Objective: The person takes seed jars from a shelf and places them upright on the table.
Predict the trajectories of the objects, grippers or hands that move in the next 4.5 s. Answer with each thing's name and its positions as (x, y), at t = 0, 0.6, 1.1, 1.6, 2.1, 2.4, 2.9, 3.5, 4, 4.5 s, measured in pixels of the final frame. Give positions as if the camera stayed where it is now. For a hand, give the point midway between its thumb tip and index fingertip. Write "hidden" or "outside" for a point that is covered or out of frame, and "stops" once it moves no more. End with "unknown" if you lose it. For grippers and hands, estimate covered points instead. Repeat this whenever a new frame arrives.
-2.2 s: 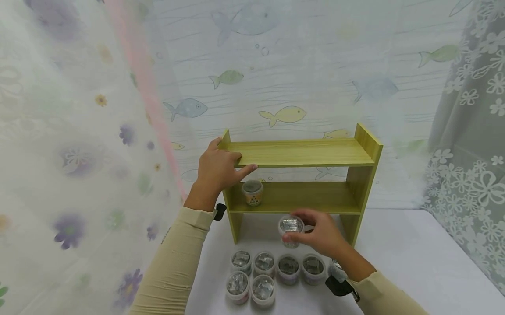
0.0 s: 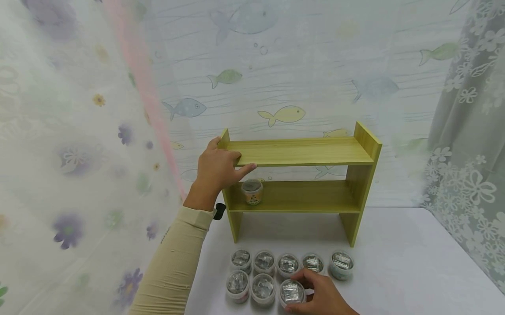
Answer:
small plastic seed jar with foil packet: (292, 296) (290, 294) (290, 293) (285, 287) stops
right hand: (286, 293) (284, 289) (283, 289) (278, 283) (281, 274) (277, 255) (271, 223) (265, 201) (259, 189) (253, 183)

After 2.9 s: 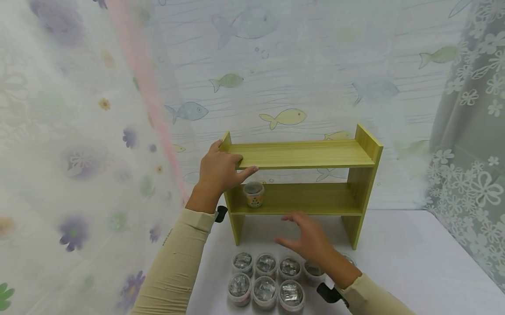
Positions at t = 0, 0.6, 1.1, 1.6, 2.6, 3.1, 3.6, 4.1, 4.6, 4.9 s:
small plastic seed jar with orange label: (253, 194) (253, 194) (253, 194) (253, 194) (253, 194) (257, 196) (265, 197) (270, 197) (276, 199) (280, 202)
right hand: (275, 230) (268, 208) (261, 195) (256, 189) (251, 189) (254, 191) (261, 192) (267, 193) (273, 195) (277, 198)

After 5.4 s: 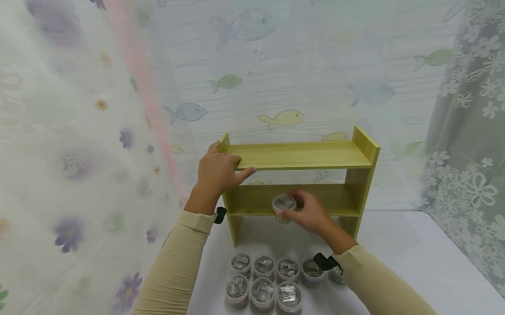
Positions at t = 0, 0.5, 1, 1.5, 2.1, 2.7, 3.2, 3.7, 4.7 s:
small plastic seed jar with orange label: (284, 207) (288, 216) (295, 221) (304, 234) (314, 247) (320, 268) (316, 273) (315, 282) (313, 288)
right hand: (280, 204) (282, 213) (290, 219) (301, 232) (311, 245) (318, 266) (312, 273) (311, 281) (309, 287)

